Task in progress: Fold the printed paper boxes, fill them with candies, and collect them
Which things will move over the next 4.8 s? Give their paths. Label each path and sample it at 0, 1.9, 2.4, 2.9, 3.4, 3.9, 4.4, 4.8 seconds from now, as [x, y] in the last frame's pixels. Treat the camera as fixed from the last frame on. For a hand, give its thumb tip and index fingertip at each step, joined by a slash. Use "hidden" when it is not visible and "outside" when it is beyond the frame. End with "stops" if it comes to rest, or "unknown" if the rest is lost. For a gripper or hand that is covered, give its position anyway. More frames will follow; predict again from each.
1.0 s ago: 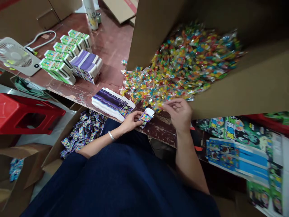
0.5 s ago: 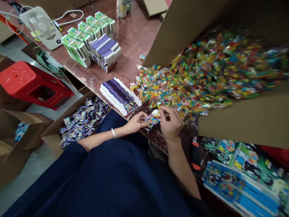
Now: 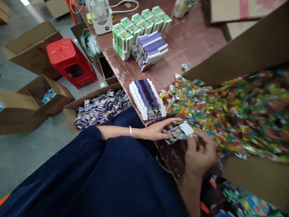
purple printed paper box: [179, 133] [126, 99] hidden hidden hidden hidden hidden hidden
purple printed paper box: hidden [156, 112] [156, 112] [166, 128] [167, 132] [169, 127] [163, 132] [162, 131]
left hand: [176, 140]/[182, 126] [123, 102]/[128, 98] [149, 116]/[156, 106] [167, 130]/[162, 128] [171, 137]/[174, 134] [171, 128]/[168, 120] [166, 133]/[167, 125] [163, 132]/[165, 123]
right hand: [187, 135]/[191, 132] [185, 133]/[185, 129] [164, 115]/[165, 111] [178, 125]/[179, 127] [169, 134]/[170, 132] [170, 128]/[168, 128] [173, 129]/[174, 131] [170, 127]/[171, 128]

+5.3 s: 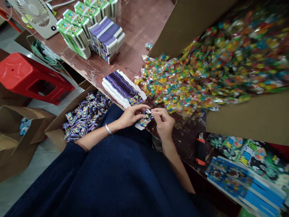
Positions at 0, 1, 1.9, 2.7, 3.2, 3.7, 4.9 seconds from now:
purple printed paper box: [145, 119] [146, 111] [150, 113] [148, 113] [147, 116] [105, 105] hidden
purple printed paper box: hidden hidden hidden hidden hidden [135, 100] [143, 116]
left hand: [147, 117]/[150, 110] [143, 118]/[141, 112] [149, 116]/[149, 108] [149, 117]/[147, 106] [147, 117]/[150, 105] [105, 108]/[110, 102] [141, 121]/[145, 115]
right hand: [154, 112]/[151, 115] [172, 103]/[176, 105] [157, 107]/[154, 108] [153, 108]/[156, 109] [153, 108]/[153, 112] [156, 110]/[155, 107] [150, 113]/[150, 113]

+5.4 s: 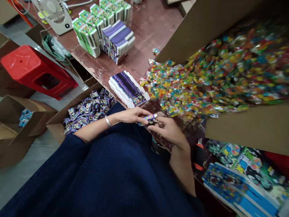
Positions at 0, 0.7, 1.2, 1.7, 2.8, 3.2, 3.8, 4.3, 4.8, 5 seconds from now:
purple printed paper box: [150, 119] [152, 113] [149, 117] [149, 118] [152, 114] [154, 113] [152, 116] [152, 115] [129, 108] hidden
left hand: [149, 124]/[153, 121] [151, 115]/[151, 103] [149, 116]/[148, 107] [148, 117]/[153, 106] [148, 121]/[149, 114] [151, 118]/[151, 112] [154, 118]/[152, 110] [149, 117]/[154, 106] [126, 108]/[132, 104] [104, 99]/[108, 89]
right hand: [148, 125]/[152, 124] [156, 112]/[160, 107] [156, 111]/[159, 111] [155, 109]/[156, 112] [185, 107]/[188, 107] [161, 108]/[159, 110] [159, 112]/[161, 112] [157, 109]/[159, 111] [160, 113]/[162, 106] [162, 110]/[162, 108]

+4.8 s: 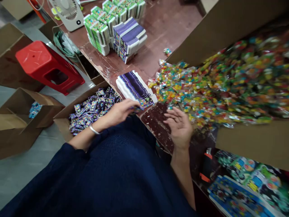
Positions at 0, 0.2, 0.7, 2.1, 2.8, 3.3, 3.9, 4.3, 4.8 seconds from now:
purple printed paper box: [146, 101] [146, 101] [146, 101] [155, 113] [154, 118] [153, 118] [152, 121] [158, 115] [160, 117]
clear packet of colorful candies: hidden hidden hidden hidden hidden hidden hidden [192, 119] [176, 117]
left hand: [132, 109]/[138, 105] [110, 98]/[114, 88] [139, 105]/[145, 93] [158, 113]/[153, 111] [156, 117]/[156, 110] [154, 117]/[152, 108] [154, 119]/[156, 114] [154, 116]/[152, 107] [154, 119]/[157, 116]
right hand: [168, 117]/[170, 110] [170, 114]/[169, 112] [149, 103]/[151, 98] [159, 113]/[159, 113] [161, 112]/[161, 113] [159, 109]/[161, 110] [163, 114]/[162, 115] [190, 119]/[193, 119] [182, 117]/[178, 114]

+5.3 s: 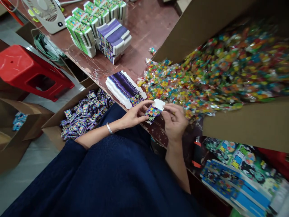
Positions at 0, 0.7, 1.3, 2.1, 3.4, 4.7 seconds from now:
purple printed paper box: [154, 112] [148, 114] [140, 115] hidden hidden hidden
purple printed paper box: hidden hidden hidden [137, 99] [149, 109] [147, 115]
left hand: [151, 119]/[153, 103] [149, 118]/[148, 106] [136, 116]/[142, 109] [131, 102]/[134, 91] [150, 112]/[146, 102] [146, 116]/[151, 104]
right hand: [161, 111]/[162, 106] [153, 109]/[155, 110] [149, 114]/[149, 108] [141, 101]/[142, 96] [152, 111]/[151, 111] [155, 107]/[155, 109]

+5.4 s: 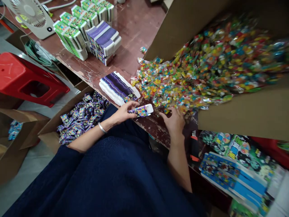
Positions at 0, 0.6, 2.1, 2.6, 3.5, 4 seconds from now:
purple printed paper box: [142, 111] [146, 113] [145, 113] [123, 112] hidden hidden
purple printed paper box: hidden hidden hidden [130, 99] [132, 100] [140, 115]
left hand: [137, 117]/[139, 107] [144, 117]/[145, 113] [143, 116]/[144, 104] [119, 113]/[125, 109] [129, 104]/[128, 98] [138, 123]/[143, 117]
right hand: [164, 111]/[168, 110] [156, 107]/[157, 108] [149, 105]/[151, 108] [151, 109]/[151, 102] [136, 98]/[141, 100] [140, 119]/[146, 118]

